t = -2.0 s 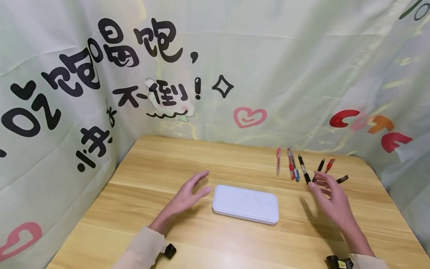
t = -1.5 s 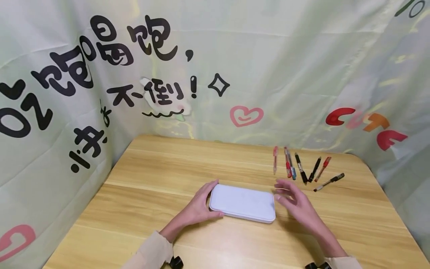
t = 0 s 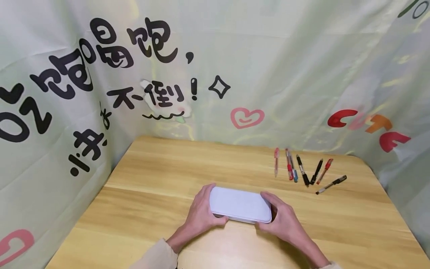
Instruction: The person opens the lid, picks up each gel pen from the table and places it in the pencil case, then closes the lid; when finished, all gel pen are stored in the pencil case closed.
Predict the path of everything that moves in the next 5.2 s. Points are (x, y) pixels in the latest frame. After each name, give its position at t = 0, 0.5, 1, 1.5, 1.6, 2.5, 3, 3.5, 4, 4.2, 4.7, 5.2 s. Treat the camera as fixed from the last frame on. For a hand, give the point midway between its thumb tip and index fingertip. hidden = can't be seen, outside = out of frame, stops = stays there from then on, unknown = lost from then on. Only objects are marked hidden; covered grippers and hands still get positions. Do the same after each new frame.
pale lavender pencil case: (241, 205) (240, 206) (237, 204) (238, 196) stops
clear gel pen with black cap: (331, 185) (331, 185) (331, 185) (331, 185) (331, 185) (331, 185) (331, 185) (330, 186) (337, 187) (340, 188) (323, 173) (285, 179)
left hand: (225, 202) (225, 201) (216, 200) stops
right hand: (263, 210) (263, 208) (273, 198) (269, 197) (269, 198) (268, 197) (295, 182) (338, 179) (345, 186) (347, 188) (329, 179) (291, 182)

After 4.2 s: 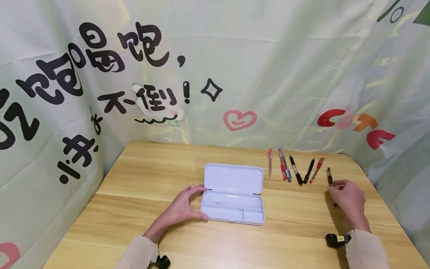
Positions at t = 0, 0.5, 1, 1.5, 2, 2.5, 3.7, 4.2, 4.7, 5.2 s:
clear gel pen with black cap: (332, 186) (314, 171) (279, 178) (246, 192) (233, 202) stops
right hand: (338, 186) (321, 177) (284, 182) (253, 195) (239, 204) (237, 205) (304, 166) (321, 168) (328, 175) (326, 171)

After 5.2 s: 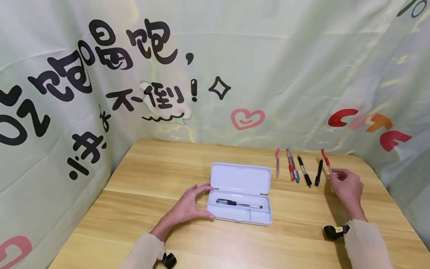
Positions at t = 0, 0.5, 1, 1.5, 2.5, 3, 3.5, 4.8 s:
clear gel pen with red cap: (330, 168) (314, 165) (279, 170) (250, 189) (240, 199) stops
right hand: (336, 173) (320, 169) (289, 177) (261, 194) (251, 203) (268, 185) (307, 166) (328, 182)

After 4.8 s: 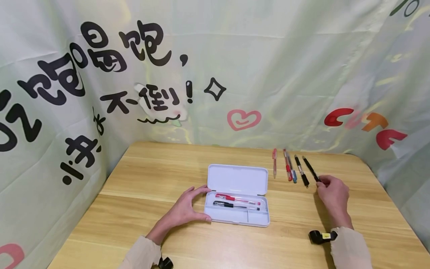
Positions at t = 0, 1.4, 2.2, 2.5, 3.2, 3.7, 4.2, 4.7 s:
solid black gel pen: (312, 171) (246, 184) (237, 202) stops
right hand: (325, 181) (266, 191) (254, 206) (254, 206) (263, 193) (299, 170) (314, 177) (313, 183)

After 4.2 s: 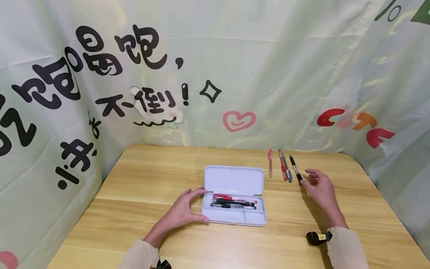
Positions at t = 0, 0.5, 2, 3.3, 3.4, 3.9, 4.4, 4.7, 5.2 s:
black and clear retractable gel pen: (296, 170) (297, 170) (273, 162) (232, 203) stops
right hand: (308, 176) (308, 182) (290, 174) (252, 207) (252, 206) (255, 193) (288, 173) (295, 177) (296, 176)

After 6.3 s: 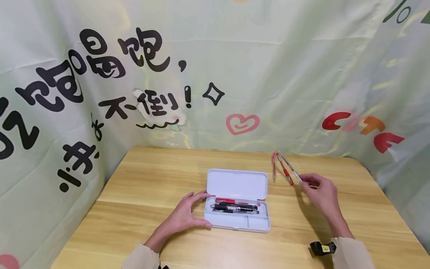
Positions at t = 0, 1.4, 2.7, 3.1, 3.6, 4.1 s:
blue and clear gel pen: (292, 168) (238, 200) stops
right hand: (305, 180) (259, 207) (280, 179) (291, 177) (291, 180) (295, 180)

